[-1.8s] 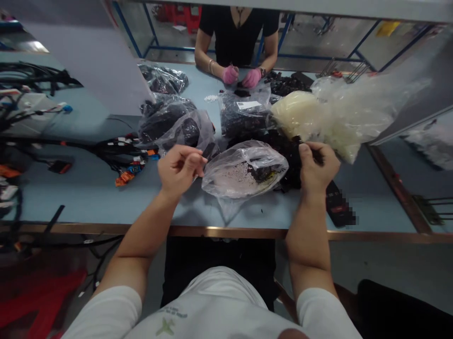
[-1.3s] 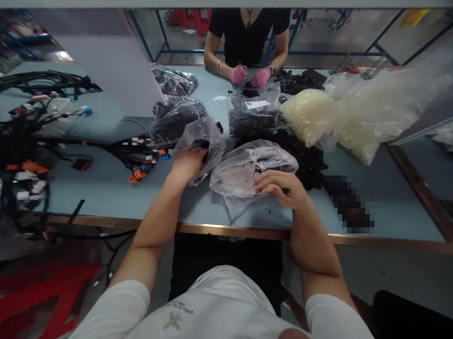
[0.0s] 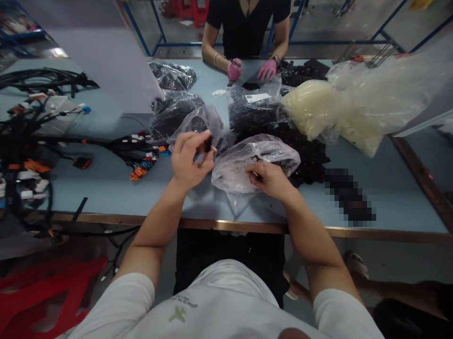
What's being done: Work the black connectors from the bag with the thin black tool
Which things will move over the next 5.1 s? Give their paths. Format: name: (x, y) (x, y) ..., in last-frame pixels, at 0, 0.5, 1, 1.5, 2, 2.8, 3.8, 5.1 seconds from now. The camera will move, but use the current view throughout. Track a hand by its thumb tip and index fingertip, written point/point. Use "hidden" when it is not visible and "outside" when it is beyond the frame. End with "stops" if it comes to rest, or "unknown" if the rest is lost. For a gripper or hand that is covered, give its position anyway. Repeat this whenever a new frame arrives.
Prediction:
thin black tool: (256, 175) (263, 164) (262, 166) (262, 167) (261, 168) (261, 165) hidden (260, 165)
black connector: (206, 144) (229, 162) (232, 162) (237, 164) stops
left hand: (211, 149)/(208, 133) (240, 171)/(236, 156) (238, 165)/(236, 156) (240, 163)/(237, 157) (241, 166)/(238, 160) (242, 169)/(241, 164) (241, 164)/(236, 160) (243, 169)/(239, 162)
right hand: (251, 175)/(244, 174) (250, 162)/(247, 161) (244, 164)/(245, 164) (244, 163)/(244, 163) (242, 166)/(243, 166) (244, 171)/(247, 169) (246, 173)/(243, 173) (243, 166)/(245, 168)

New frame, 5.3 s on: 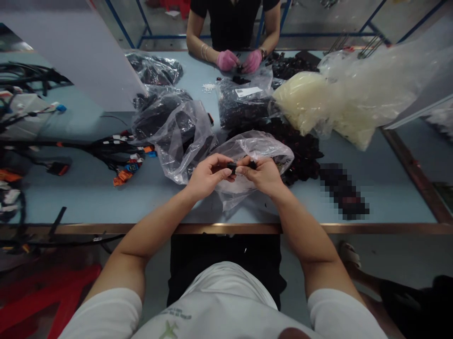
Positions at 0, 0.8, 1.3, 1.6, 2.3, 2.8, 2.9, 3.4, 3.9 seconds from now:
thin black tool: (252, 165) (251, 165) (251, 166) (251, 165) (252, 165) (255, 161) (260, 160) stops
right hand: (233, 168)/(238, 169) (234, 170)/(238, 169) (235, 171)/(240, 170) (235, 169)/(237, 170) (236, 165)/(237, 168) (264, 148)/(250, 162) (252, 156)/(250, 160) (245, 159)/(246, 162) (246, 158)/(246, 162)

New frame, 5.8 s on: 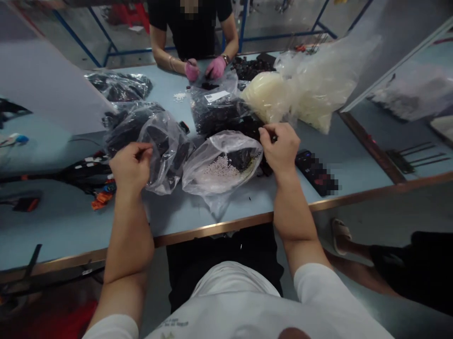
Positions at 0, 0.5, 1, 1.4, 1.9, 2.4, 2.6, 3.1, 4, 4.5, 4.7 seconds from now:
thin black tool: (271, 137) (253, 148) (239, 158) (228, 165) (233, 166) (234, 165) (233, 167) (232, 167) (231, 168) stops
black connector: hidden hidden hidden (155, 151) (203, 171) (204, 168) (206, 171) (202, 169) (206, 170) (209, 173) (209, 173)
left hand: (149, 151)/(151, 147) (173, 165)/(173, 159) (165, 163)/(166, 158) (167, 159)/(151, 143) (210, 177)/(206, 162) (206, 169)/(204, 160) (208, 171)/(207, 164) (204, 168)/(202, 162) (208, 171)/(205, 164) (214, 177)/(207, 169) (216, 179)/(209, 170)
right hand: (262, 130)/(261, 134) (223, 166)/(220, 166) unknown

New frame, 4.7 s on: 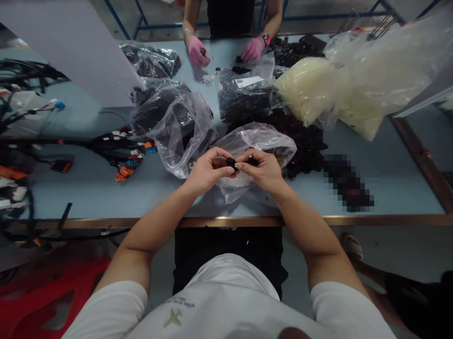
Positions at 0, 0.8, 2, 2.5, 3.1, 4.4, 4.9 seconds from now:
black connector: (231, 163) (222, 154) (223, 156) (228, 160) (230, 163) stops
left hand: (238, 170)/(230, 160) (226, 159)/(221, 150) (229, 160)/(222, 151) (234, 167)/(226, 157) (235, 170)/(230, 159) (234, 166)/(225, 159) (235, 168)/(231, 159)
right hand: (233, 165)/(236, 164) (233, 175)/(229, 175) (237, 168)/(232, 168) (235, 161)/(232, 162) (235, 164)/(233, 164) (268, 142)/(249, 162) (245, 159)/(244, 158)

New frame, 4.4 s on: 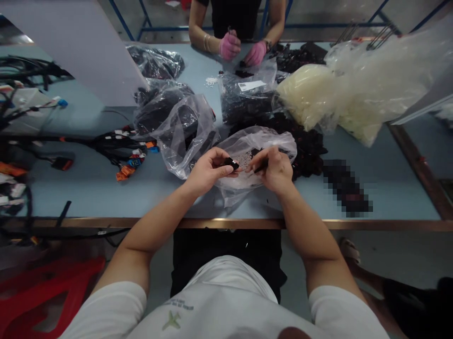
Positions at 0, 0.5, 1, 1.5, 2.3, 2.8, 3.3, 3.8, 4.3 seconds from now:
thin black tool: (260, 167) (261, 161) (260, 162) (264, 163) (261, 169) (253, 169) (337, 139) (335, 165) (291, 167)
black connector: (231, 165) (232, 166) (233, 167) (234, 167) (234, 169) (234, 166) (327, 122) hidden hidden
left hand: (236, 168)/(227, 160) (237, 170)/(233, 161) (238, 172)/(234, 163) (239, 172)/(235, 163) (240, 174)/(236, 166) (239, 171)/(235, 161) (202, 137)/(199, 141) (166, 123)/(168, 124) (194, 158)/(197, 155)
right hand: (270, 145)/(251, 164) (247, 161)/(246, 160) (245, 161)/(245, 164) (249, 160)/(248, 162) (246, 168)/(243, 170) (239, 170)/(236, 167) (336, 123)/(323, 142) (316, 162)/(295, 175) (243, 169)/(238, 171)

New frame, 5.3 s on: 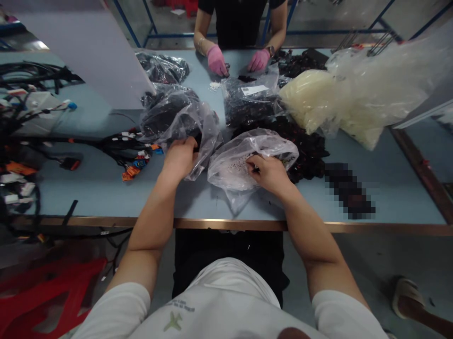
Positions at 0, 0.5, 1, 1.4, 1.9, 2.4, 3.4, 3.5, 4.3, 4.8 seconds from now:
thin black tool: (255, 169) (258, 165) (262, 164) (259, 166) (257, 167) (255, 167) hidden hidden (258, 165) (262, 162)
black connector: (196, 144) (207, 157) (233, 161) (235, 164) (236, 166) (238, 170) (232, 162) stops
left hand: (194, 153)/(196, 147) (209, 165)/(202, 151) (235, 165)/(234, 154) (237, 167)/(233, 159) (239, 171)/(235, 163) (242, 175)/(240, 167) (235, 165)/(235, 155) stops
right hand: (251, 167)/(245, 165) (247, 164)/(243, 163) (244, 162)/(246, 162) (239, 165)/(239, 164) (238, 169)/(241, 168) (238, 173)/(245, 171) (251, 170)/(244, 166) (251, 171)/(244, 165) (247, 163)/(242, 162) (247, 159)/(244, 160)

